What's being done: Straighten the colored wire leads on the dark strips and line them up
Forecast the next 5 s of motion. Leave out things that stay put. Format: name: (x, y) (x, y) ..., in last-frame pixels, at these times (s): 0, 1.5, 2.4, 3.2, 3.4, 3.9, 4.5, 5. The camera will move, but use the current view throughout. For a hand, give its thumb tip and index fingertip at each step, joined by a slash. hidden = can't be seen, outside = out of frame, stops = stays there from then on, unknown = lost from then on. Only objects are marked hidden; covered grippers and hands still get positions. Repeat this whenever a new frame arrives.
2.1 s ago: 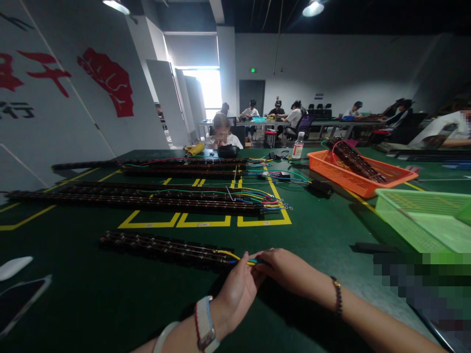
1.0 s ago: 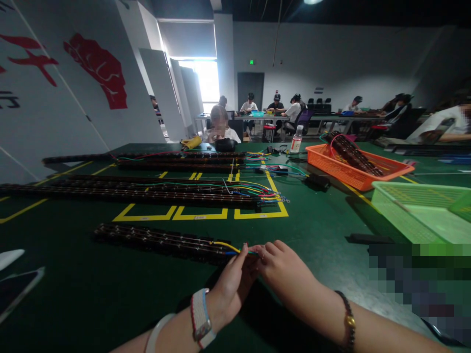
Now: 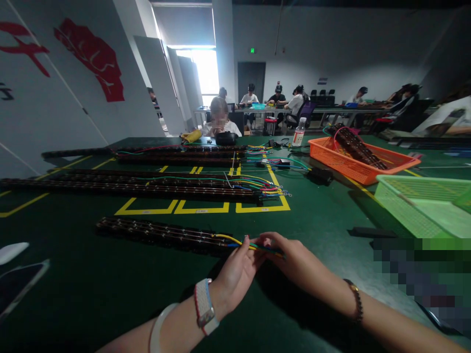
short dark strip bundle with colored leads: (168, 235) (167, 235) (162, 234) (163, 235) (163, 233) (162, 234) (162, 229) (164, 223)
right hand: (271, 257)/(259, 241) (266, 221)/(266, 222) (273, 259)/(282, 261) (266, 234)/(277, 237) (265, 235)/(276, 238) (265, 234)/(278, 239) (276, 266)/(273, 251) (267, 244)/(259, 240)

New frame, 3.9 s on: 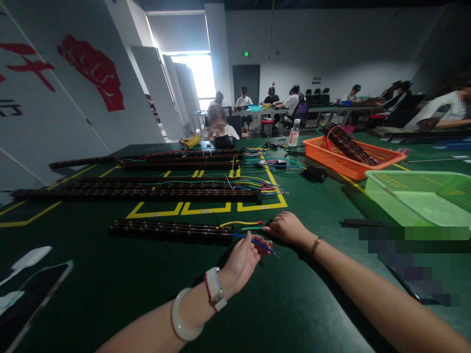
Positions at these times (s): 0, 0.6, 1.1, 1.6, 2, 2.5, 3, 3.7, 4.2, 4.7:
short dark strip bundle with colored leads: (173, 231) (173, 227) (174, 222) (178, 222) (184, 217) (182, 221) (181, 221) (175, 225) stops
left hand: (254, 233)/(261, 238) (251, 230)/(261, 236) (255, 232)/(263, 237) (267, 240)/(268, 258) (302, 250)/(289, 280) (297, 250)/(281, 281) (294, 247)/(280, 277) (286, 240)/(281, 266) (257, 229)/(271, 236) (253, 216)/(256, 222)
right hand: (264, 229)/(276, 233) (273, 253)/(271, 242) (266, 237)/(258, 233) (262, 244)/(258, 243) (259, 230)/(255, 220) (251, 243)/(251, 236) (248, 234)/(253, 238) (247, 231)/(255, 236) (254, 227)/(257, 229) (257, 231)/(253, 229)

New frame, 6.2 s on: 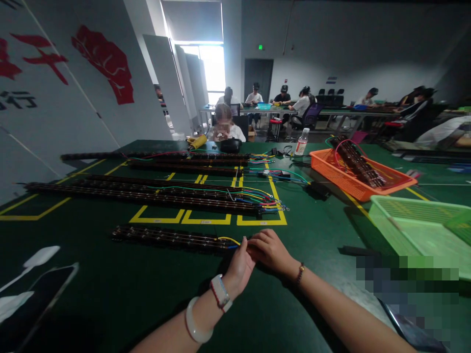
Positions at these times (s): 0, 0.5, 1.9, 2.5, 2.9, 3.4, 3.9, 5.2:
right hand: (250, 252)/(247, 245) (249, 251)/(246, 245) (248, 250)/(246, 245) (248, 251)/(246, 245) (249, 251)/(248, 246) (250, 253)/(250, 249) (254, 239)/(257, 240) (269, 256)/(273, 259)

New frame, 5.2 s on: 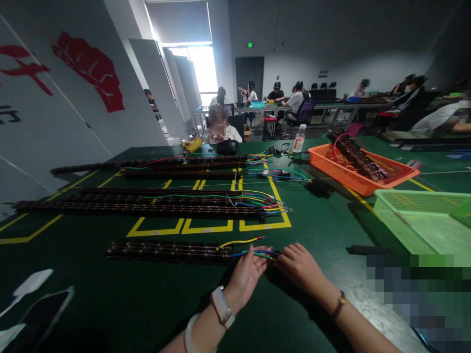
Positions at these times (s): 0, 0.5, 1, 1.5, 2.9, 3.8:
left hand: (253, 244)/(263, 248) (256, 246)/(265, 253) (256, 246)/(267, 253) (255, 246)/(267, 251) (280, 268)/(284, 286) (178, 262)/(166, 249)
right hand: (276, 262)/(280, 265) (273, 242)/(276, 244) (274, 247)/(273, 246) (276, 259)/(271, 254) (283, 236)/(280, 237) (224, 263)/(227, 245)

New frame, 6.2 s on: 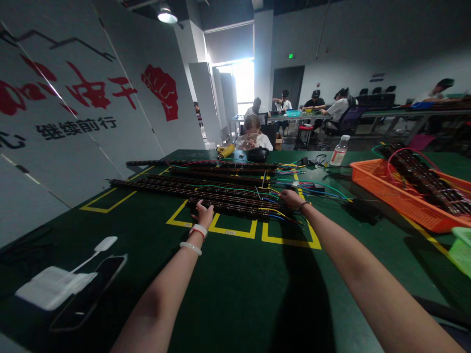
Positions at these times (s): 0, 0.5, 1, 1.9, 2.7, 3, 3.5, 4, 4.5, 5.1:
long dark strip bundle with white zip tie and colored leads: (202, 183) (202, 183) (207, 175) (192, 203) (186, 247) (190, 241) (192, 237) (190, 231) stops
right hand: (278, 198)/(280, 197) (281, 190)/(282, 187) (281, 169)/(284, 174) (270, 232)/(269, 237) (293, 268)/(293, 272) (291, 271)/(293, 279) (292, 273)/(293, 283) (290, 273)/(290, 281) (288, 274)/(285, 284) (287, 272)/(293, 285)

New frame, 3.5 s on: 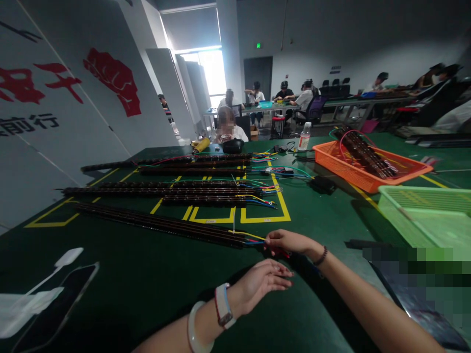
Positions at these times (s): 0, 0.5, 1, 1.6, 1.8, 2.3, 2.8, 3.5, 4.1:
left hand: (279, 271)/(285, 269) (278, 261)/(287, 266) (277, 262)/(283, 263) (268, 251)/(275, 252) (270, 252)/(274, 254) (261, 243)/(268, 242) (260, 241)/(266, 241) (259, 240)/(274, 238) (259, 239)/(273, 242)
right hand: (263, 242)/(266, 251) (263, 243)/(264, 250) (261, 244)/(260, 253) (260, 242)/(267, 252) (261, 243)/(266, 251) (262, 247)/(265, 250) (265, 261)/(256, 248) (266, 254)/(269, 264) (267, 255)/(266, 257)

